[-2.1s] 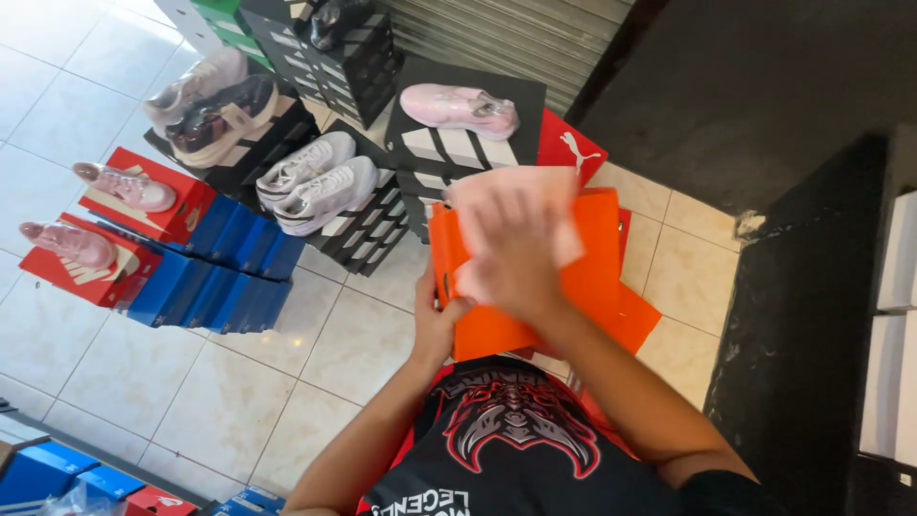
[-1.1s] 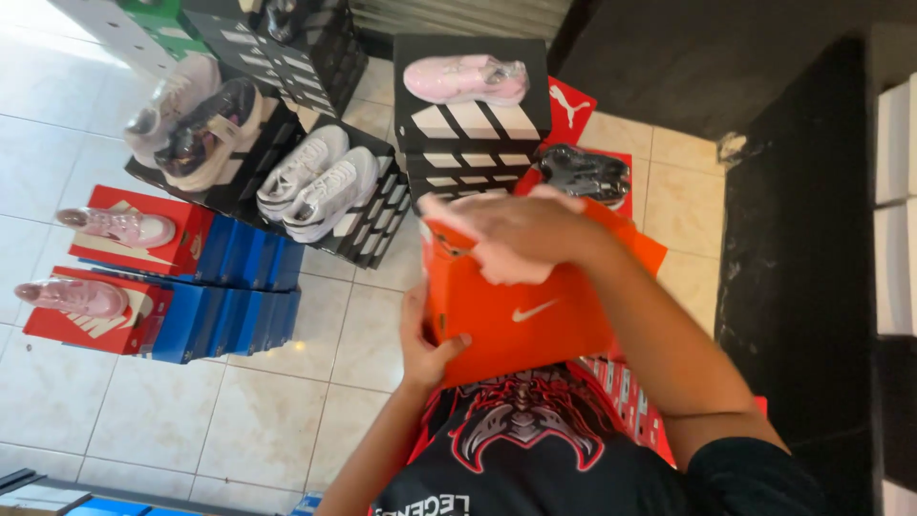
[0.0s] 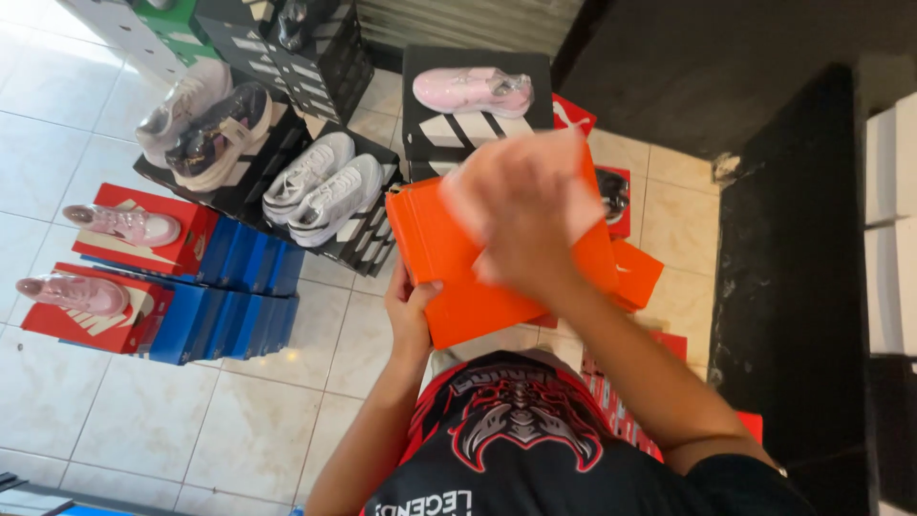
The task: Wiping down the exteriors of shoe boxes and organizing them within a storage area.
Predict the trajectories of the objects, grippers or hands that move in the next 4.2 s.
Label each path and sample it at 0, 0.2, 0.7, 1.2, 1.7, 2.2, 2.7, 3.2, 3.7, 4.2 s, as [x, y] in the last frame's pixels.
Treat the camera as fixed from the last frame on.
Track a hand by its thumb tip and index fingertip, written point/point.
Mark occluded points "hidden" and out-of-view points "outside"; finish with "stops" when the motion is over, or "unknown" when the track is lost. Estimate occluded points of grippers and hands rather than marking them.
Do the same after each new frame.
orange Nike shoe box: [494, 255] [481, 229] [459, 234] [444, 247] [450, 275] [483, 267] [554, 292] [547, 284] [543, 261] [592, 218]
pink cleaning cloth: [519, 186] [498, 236] [538, 213] [502, 259] [547, 260] [612, 264] [711, 281] [697, 311] [673, 302] [658, 280]
left hand: [441, 284]/[411, 246] [418, 281]/[395, 243] [406, 286]/[384, 247] [382, 301]/[379, 263] [378, 322]/[395, 297] [406, 328]/[420, 309] [468, 340]/[469, 309] [460, 335]/[459, 309] [475, 325]/[446, 293] [573, 312]/[490, 281]
right hand: [485, 245]/[475, 187] [480, 301]/[449, 255] [502, 272]/[490, 224] [489, 314]/[468, 293] [551, 307]/[535, 236] [626, 294]/[602, 255] [731, 317]/[685, 280] [698, 288]/[664, 222] [691, 258]/[671, 214] [663, 243]/[648, 223]

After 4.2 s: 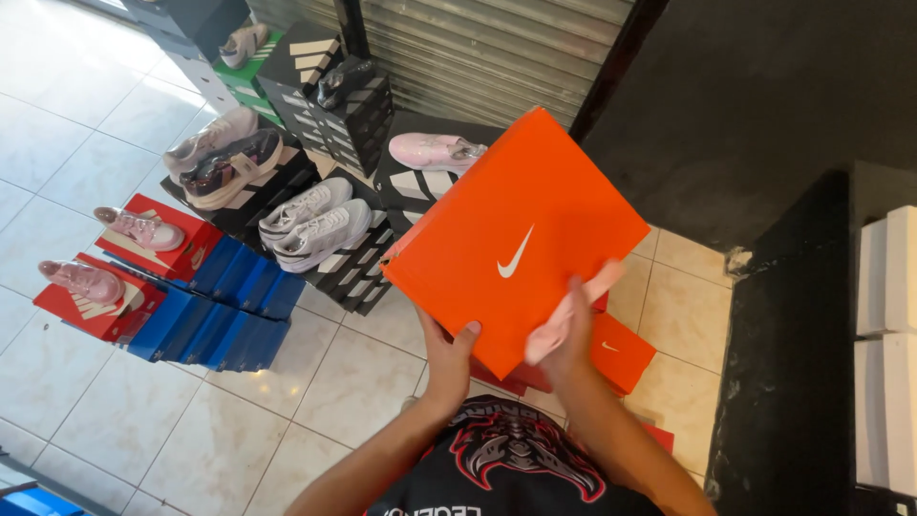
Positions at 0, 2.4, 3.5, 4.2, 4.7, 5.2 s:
orange Nike shoe box: [516, 244] [501, 236] [481, 284] [463, 254] [435, 262] [490, 239]
pink cleaning cloth: [570, 312] [552, 293] [550, 320] [466, 352] [469, 362] [478, 363]
left hand: [482, 323]/[419, 285] [437, 263]/[452, 272] [432, 276]/[463, 272] [404, 296]/[428, 290] [403, 297]/[423, 290] [439, 266]/[450, 265]
right hand: [574, 276]/[571, 261] [491, 352]/[507, 296] [479, 396]/[497, 324] [441, 429]/[405, 393] [451, 399]/[425, 384] [472, 364]/[448, 369]

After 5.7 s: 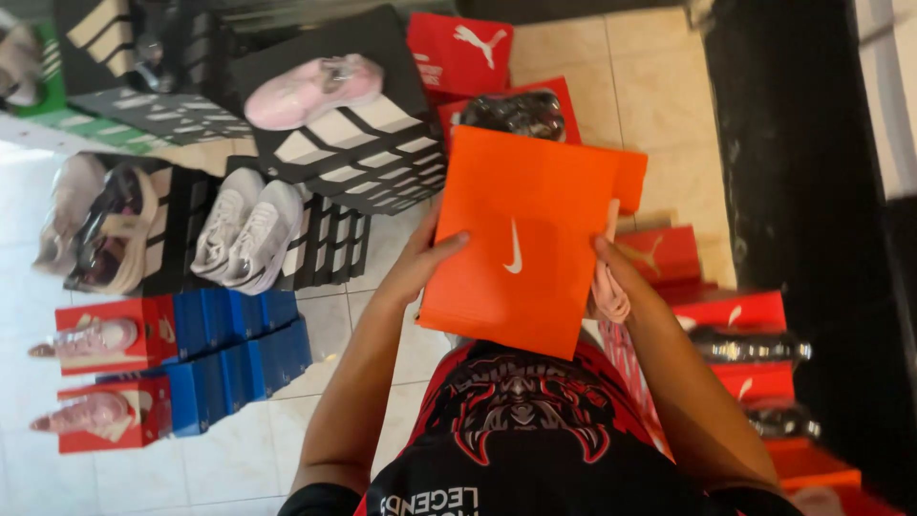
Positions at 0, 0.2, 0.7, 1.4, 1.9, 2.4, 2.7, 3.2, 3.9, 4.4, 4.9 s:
orange Nike shoe box: [519, 241] [585, 247] [680, 210] [631, 205] [612, 212] [614, 187] [614, 187] [614, 187] hidden hidden hidden
pink cleaning cloth: [610, 280] [627, 337] [660, 308] [659, 250] [630, 246] [628, 194] [576, 218] [582, 221] [875, 205] outside outside
orange Nike shoe box: [630, 179] [630, 179] [630, 179] [630, 179] [630, 179] [630, 179] [572, 170] [572, 177] outside hidden hidden
left hand: [476, 232]/[446, 187] [507, 216]/[493, 183] [609, 225]/[567, 207] [598, 226]/[566, 216] [587, 232]/[562, 218] [553, 193]/[539, 187] [523, 217]/[502, 217] [524, 213]/[512, 214] [691, 136]/[660, 114] [721, 48]/outside [655, 110]/[616, 64]
right hand: [590, 241]/[570, 245] [630, 288]/[609, 299] [676, 280]/[672, 291] [666, 238]/[675, 237] [630, 230]/[636, 227] [628, 188]/[627, 182] [578, 199]/[576, 203] [582, 212]/[576, 208] [870, 177]/[856, 190] outside [707, 73]/[688, 1]

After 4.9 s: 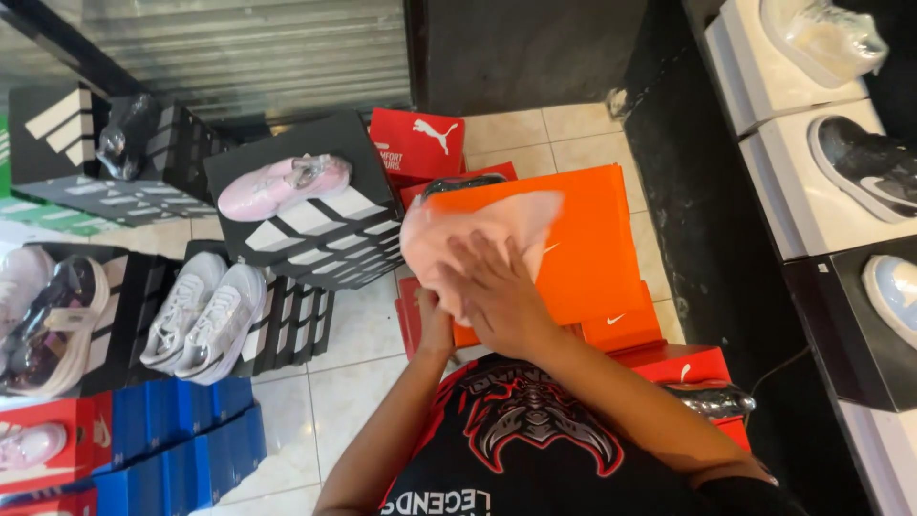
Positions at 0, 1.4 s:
pink cleaning cloth: [473, 241] [503, 240]
orange Nike shoe box: [552, 255] [543, 321]
left hand: [463, 299]/[440, 263] [484, 344]/[466, 274]
right hand: [468, 298]/[448, 259] [519, 272]/[502, 222]

